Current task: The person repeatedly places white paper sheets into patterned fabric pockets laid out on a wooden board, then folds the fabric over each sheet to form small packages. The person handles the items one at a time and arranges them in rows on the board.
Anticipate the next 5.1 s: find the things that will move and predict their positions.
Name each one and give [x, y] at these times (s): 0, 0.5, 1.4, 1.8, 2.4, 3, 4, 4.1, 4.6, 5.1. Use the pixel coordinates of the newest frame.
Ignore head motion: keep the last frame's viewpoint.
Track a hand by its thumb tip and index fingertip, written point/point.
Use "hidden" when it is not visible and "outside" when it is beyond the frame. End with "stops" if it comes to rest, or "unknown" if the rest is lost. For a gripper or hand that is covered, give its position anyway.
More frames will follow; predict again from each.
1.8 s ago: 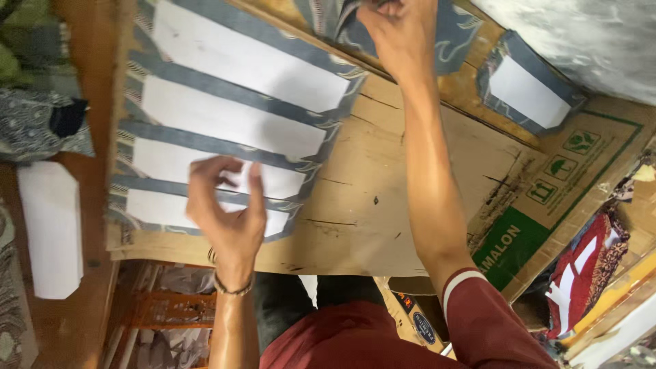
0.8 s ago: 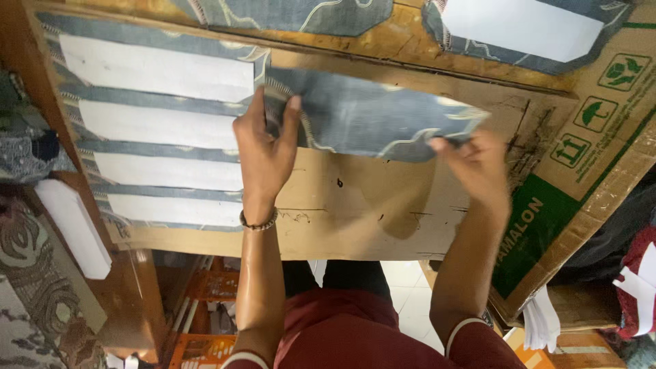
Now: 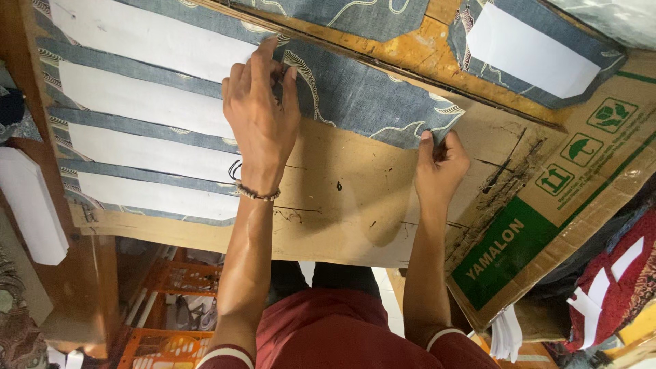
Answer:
blue patterned fabric piece: [364, 97] [367, 97] [351, 82] stops
white paper sheet: [31, 207] [31, 207] [31, 207] [31, 207] [31, 207] [31, 207] outside outside [5, 173] outside
left hand: [290, 68]/[276, 39] [291, 66]/[271, 42] [32, 180]/outside [32, 191]/outside [34, 191]/outside [34, 189]/outside [28, 185]/outside [30, 185]/outside [24, 187]/outside [11, 280]/outside
right hand: [426, 131]/[426, 138] [430, 129]/[428, 141] [436, 118]/[450, 112] [416, 123]/[428, 120] [401, 141]/[404, 137] [390, 146]/[393, 140] [373, 154]/[377, 149] [374, 154]/[377, 149] [373, 150]/[375, 146] [251, 207]/[254, 187]

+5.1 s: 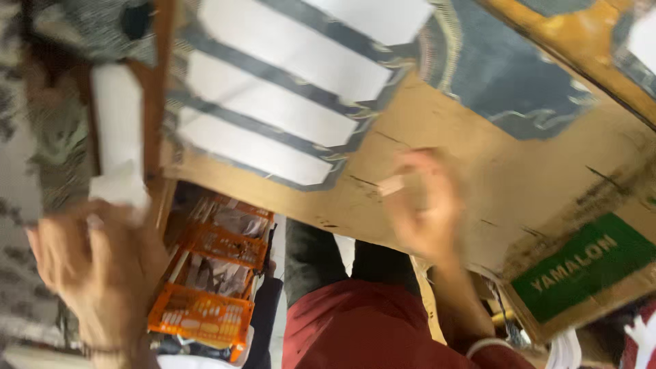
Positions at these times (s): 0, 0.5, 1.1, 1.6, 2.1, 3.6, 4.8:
white paper sheet: [119, 191] [465, 204] [486, 121] [487, 118] [489, 118] [494, 83] [495, 80]
left hand: [137, 215]/[129, 213] [460, 219]/[467, 161] [468, 101]/[476, 61] [453, 111]/[458, 69] [449, 117]/[454, 73] [446, 56]/[445, 32] [448, 52]/[436, 40]
right hand: [396, 181]/[407, 159] [466, 207]/[472, 195] [547, 158]/[549, 151] [562, 136]/[562, 140] [567, 133]/[566, 139] [557, 124]/[586, 126] [556, 121]/[592, 122]

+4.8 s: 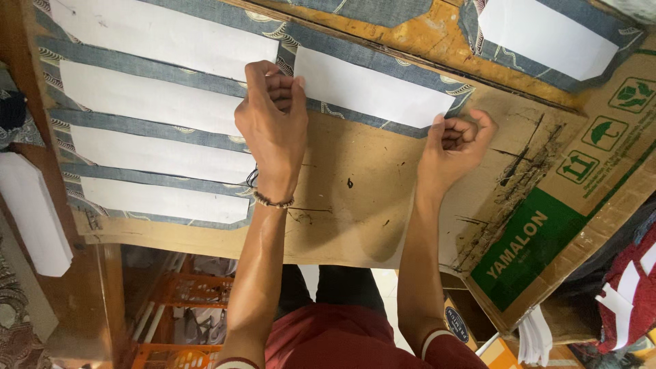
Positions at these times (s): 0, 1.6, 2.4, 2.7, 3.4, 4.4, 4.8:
blue patterned fabric piece: [364, 9] hidden [361, 146] [354, 169] [355, 145] [354, 140] [347, 134]
left hand: [298, 78]/[277, 70] [196, 113]/[154, 95] [342, 153]/[339, 152] [298, 153]/[295, 151] [283, 131]/[261, 103] [269, 131]/[242, 117] [50, 179]/[21, 189]

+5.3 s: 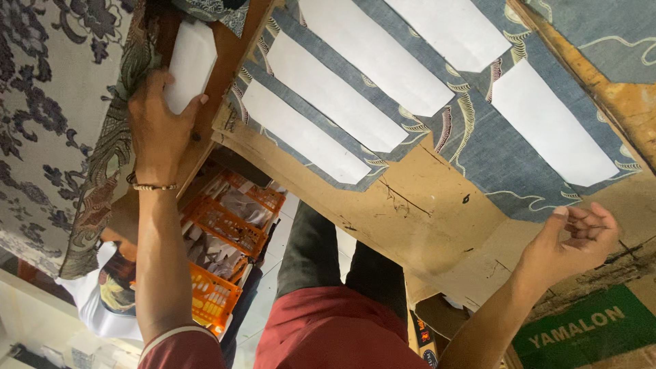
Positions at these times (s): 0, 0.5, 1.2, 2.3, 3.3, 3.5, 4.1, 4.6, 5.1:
white paper sheet: [189, 72] [189, 72] [195, 78] [421, 290] [502, 194] [506, 192] [500, 188] stops
left hand: [205, 96]/[172, 78] [203, 88]/[180, 54] [196, 79]/[191, 51] [416, 298]/[430, 250] [451, 164]/[447, 154] [458, 162]/[451, 150] [458, 158]/[448, 149] [459, 158]/[449, 151] [457, 154]/[447, 145]
right hand: [560, 221]/[582, 212] [553, 218]/[574, 213] [537, 220]/[557, 214] [419, 294]/[434, 273] [547, 234]/[580, 239] [546, 232]/[581, 236] [546, 231]/[587, 236] [546, 233]/[588, 237] [545, 228]/[584, 232]

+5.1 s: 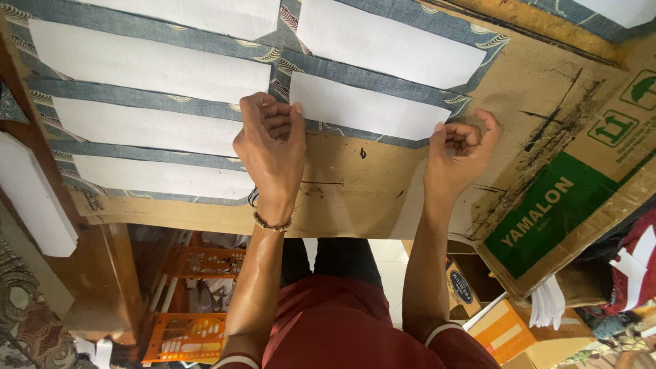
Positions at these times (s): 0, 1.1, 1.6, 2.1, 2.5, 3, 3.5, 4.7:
blue patterned fabric piece: outside outside outside outside outside [347, 107] [347, 169] [355, 150]
left hand: [296, 104]/[277, 101] [285, 106]/[263, 101] [205, 111]/[182, 110] [173, 72]/[136, 58] outside [318, 111]/[317, 111] [286, 164]/[275, 155] [275, 145]/[253, 134]
right hand: [440, 125]/[474, 111] [416, 85]/[443, 68] unknown

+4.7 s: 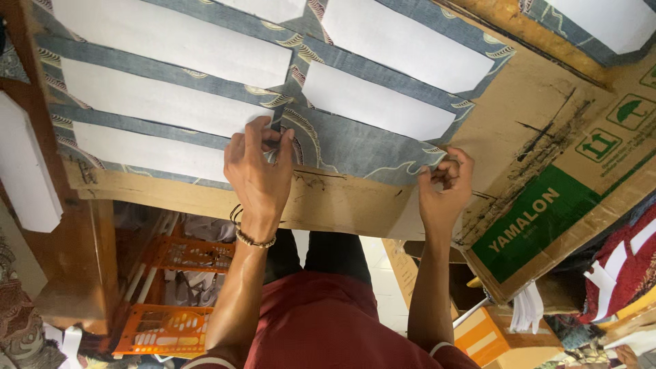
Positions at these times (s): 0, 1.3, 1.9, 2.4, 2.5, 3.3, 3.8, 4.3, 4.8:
white paper sheet: [27, 166] [27, 166] [27, 166] outside outside outside [8, 273] [269, 254] [353, 176]
left hand: [289, 131]/[270, 118] outside outside outside outside outside [21, 255]/outside [263, 278]/[261, 248] [300, 168]/[292, 148]
right hand: [424, 167]/[446, 149] [365, 155]/[373, 137] [346, 165]/[356, 150] [343, 172]/[350, 160] [342, 172]/[348, 161] [321, 174]/[327, 167] [215, 246]/[217, 222] [307, 255]/[308, 250] [405, 196]/[412, 195]

